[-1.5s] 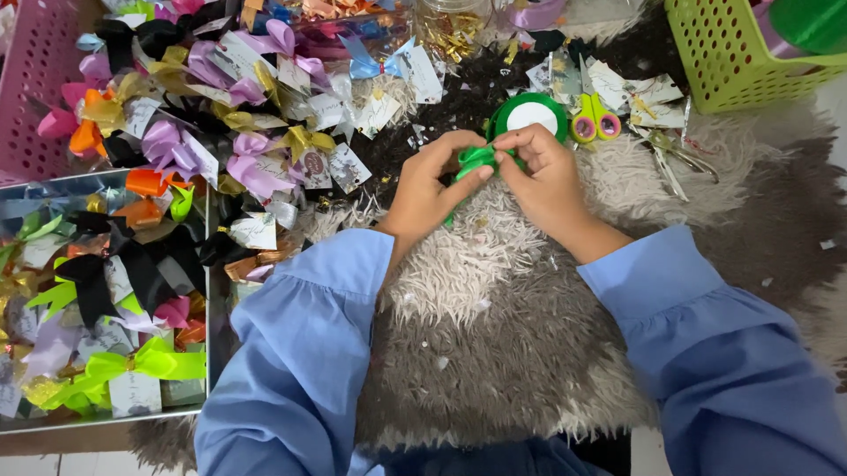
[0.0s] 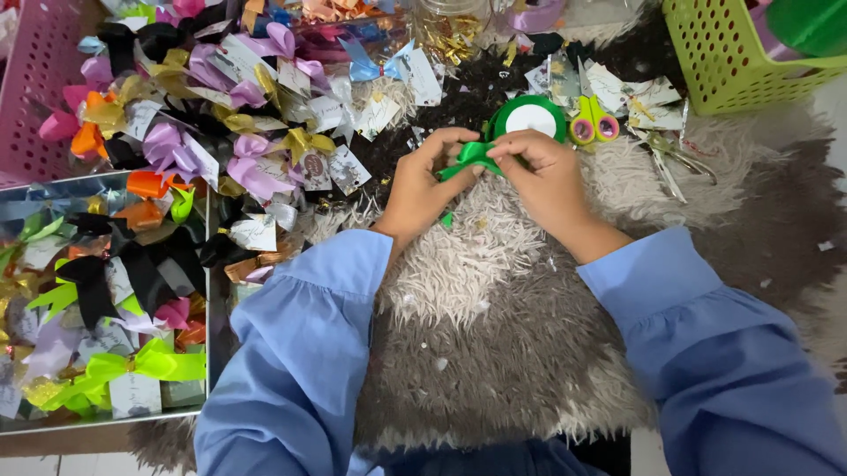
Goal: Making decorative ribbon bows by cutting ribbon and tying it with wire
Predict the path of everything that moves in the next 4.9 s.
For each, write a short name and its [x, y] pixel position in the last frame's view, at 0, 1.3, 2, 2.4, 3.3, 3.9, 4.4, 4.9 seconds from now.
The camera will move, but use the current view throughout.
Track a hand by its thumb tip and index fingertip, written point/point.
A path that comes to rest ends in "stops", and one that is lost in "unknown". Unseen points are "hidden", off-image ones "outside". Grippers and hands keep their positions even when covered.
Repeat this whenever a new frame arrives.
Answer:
left hand: [476, 163]/[474, 135] [481, 171]/[475, 161] [466, 157]/[461, 152] [460, 150]/[453, 147] [467, 156]/[459, 150] [478, 177]/[469, 166] [486, 179]/[477, 148] [482, 171]/[477, 143]
right hand: [498, 151]/[493, 150] [491, 156]/[486, 154] [500, 150]/[499, 123] [498, 149]/[501, 135] [501, 165]/[505, 145] [483, 169]/[488, 158] [497, 153]/[497, 146] [497, 155]/[499, 147]

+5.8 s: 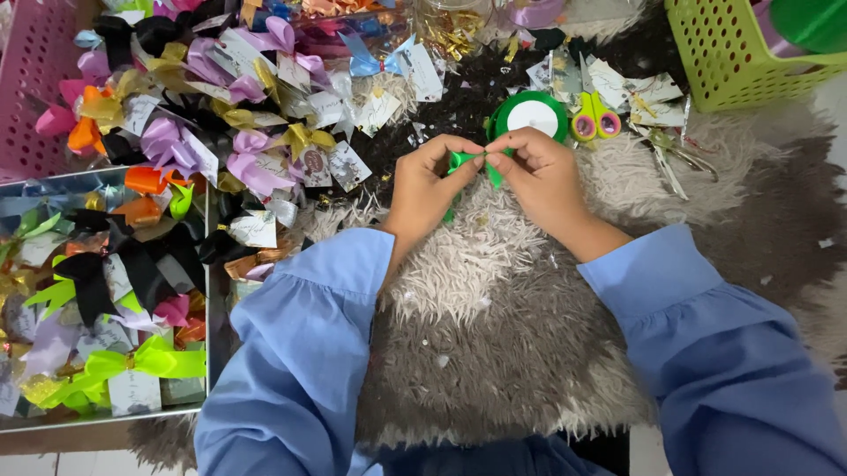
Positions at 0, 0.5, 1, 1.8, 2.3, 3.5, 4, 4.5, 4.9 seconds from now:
green satin ribbon bow: [475, 164] [472, 163] [473, 166] [481, 155] [476, 149] [481, 146] [484, 152] [478, 153] [476, 157]
left hand: [478, 160]/[478, 149] [482, 164]/[473, 140] [484, 161]/[479, 147] [475, 159]/[468, 149] [468, 152]/[463, 143] [468, 150]/[461, 145] [475, 154]/[465, 146] [476, 151]/[471, 136] [470, 154]/[467, 143]
right hand: [488, 151]/[487, 142] [489, 155]/[488, 152] [487, 160]/[487, 152] [481, 167]/[492, 134] [489, 158]/[492, 146] [477, 177]/[490, 182] [502, 152]/[513, 105] [487, 165]/[491, 132] [485, 171]/[489, 140]

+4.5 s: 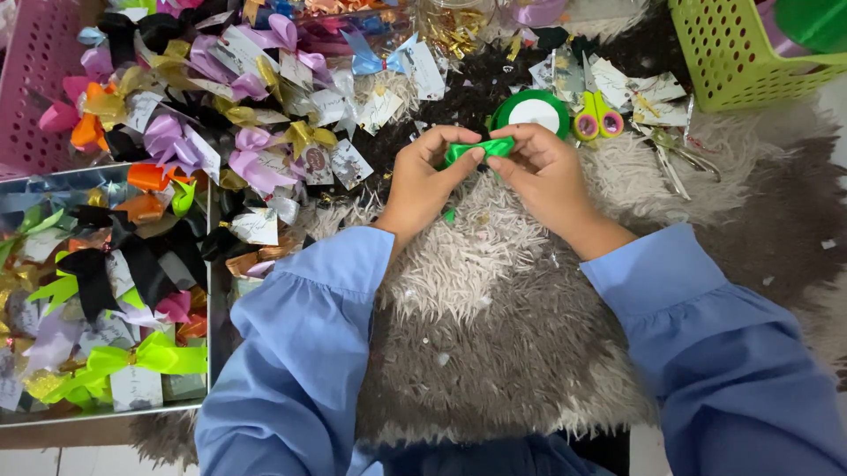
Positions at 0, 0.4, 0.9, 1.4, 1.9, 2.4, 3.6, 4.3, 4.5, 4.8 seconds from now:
right hand: [489, 163]/[493, 131] [487, 170]/[492, 139] [490, 160]/[491, 147] [510, 143]/[509, 135] [503, 147]/[507, 138] [498, 150]/[502, 134] [509, 146]/[512, 151] [506, 155]/[509, 145] [499, 154]/[506, 144] [502, 146]/[504, 134]

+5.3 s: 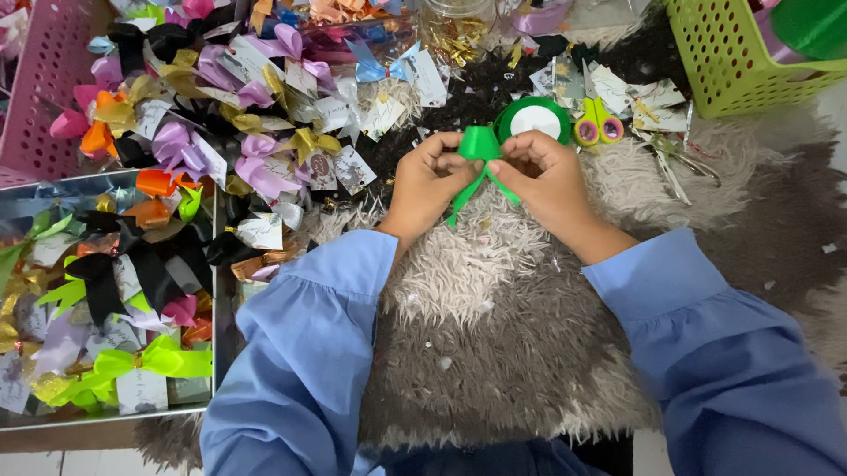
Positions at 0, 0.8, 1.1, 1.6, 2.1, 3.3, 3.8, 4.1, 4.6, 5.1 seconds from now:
right hand: [492, 166]/[503, 151] [503, 159]/[506, 138] [507, 155]/[516, 136] [499, 160]/[506, 132] [506, 161]/[501, 136] [501, 156]/[494, 141] [508, 156]/[505, 124] [505, 153]/[500, 139] [510, 155]/[502, 151] [509, 156]/[498, 155]

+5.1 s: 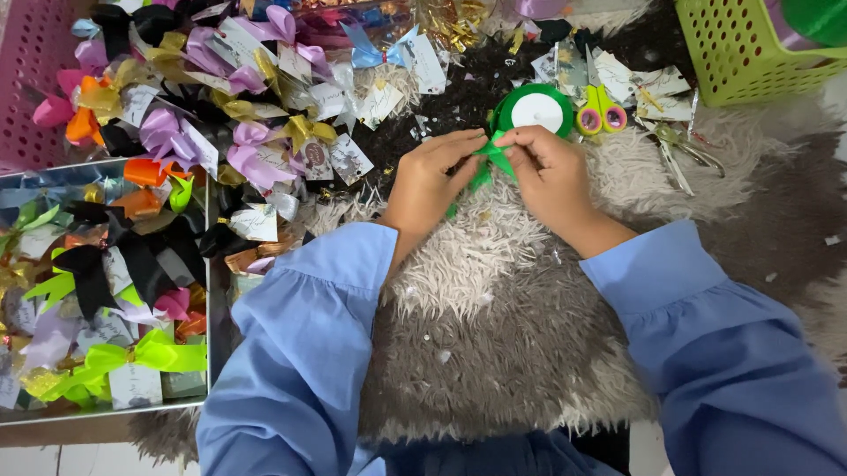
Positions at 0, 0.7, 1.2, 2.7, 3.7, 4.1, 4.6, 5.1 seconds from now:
green satin ribbon bow: [491, 155] [481, 152] [479, 153] [469, 138] [472, 134] [490, 129] [484, 128] [493, 129]
left hand: [478, 155]/[485, 132] [475, 153]/[477, 150] [475, 154]/[478, 147] [491, 158]/[479, 133] [487, 149]/[475, 117] [487, 152]/[480, 132] [486, 147]/[480, 132] [491, 155]/[482, 141]
right hand: [511, 145]/[500, 144] [491, 165]/[496, 137] [500, 156]/[494, 144] [503, 142]/[495, 141] [494, 152]/[499, 143] [499, 151]/[501, 149] [496, 153]/[498, 135] [500, 144]/[500, 141]

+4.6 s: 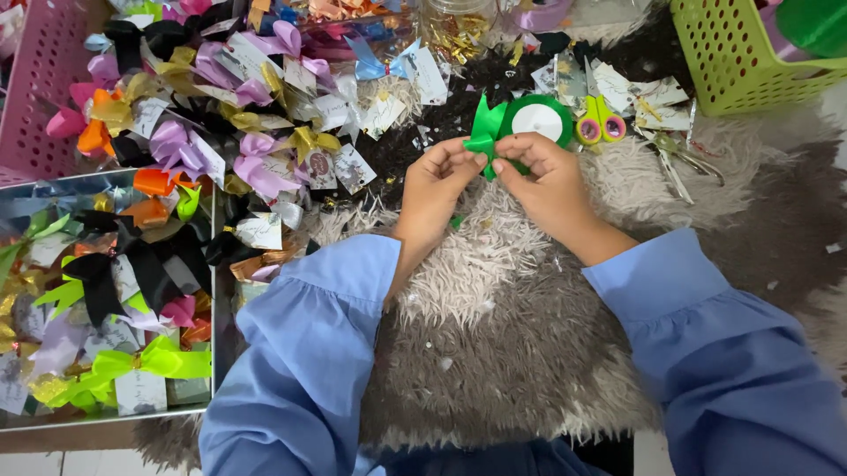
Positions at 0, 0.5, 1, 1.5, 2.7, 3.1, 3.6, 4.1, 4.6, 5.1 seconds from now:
green satin ribbon bow: [484, 138] [493, 138] [483, 145] [469, 139] [472, 207] [470, 197] [470, 194] [458, 176] [460, 184] [474, 183]
left hand: [487, 155]/[481, 141] [491, 164]/[482, 150] [490, 169]/[487, 163] [470, 146]/[471, 145] [468, 208]/[455, 207] [460, 207]/[442, 211] [470, 187]/[468, 202] [454, 167]/[444, 180] [459, 177]/[446, 195] [470, 181]/[472, 179]
right hand: [496, 162]/[498, 144] [500, 153]/[500, 150] [495, 156]/[494, 154] [507, 150]/[499, 138] [468, 208]/[463, 170] [467, 208]/[466, 183] [485, 187]/[481, 177] [663, 73]/[651, 62] [687, 92]/[674, 120] [488, 189]/[487, 179]

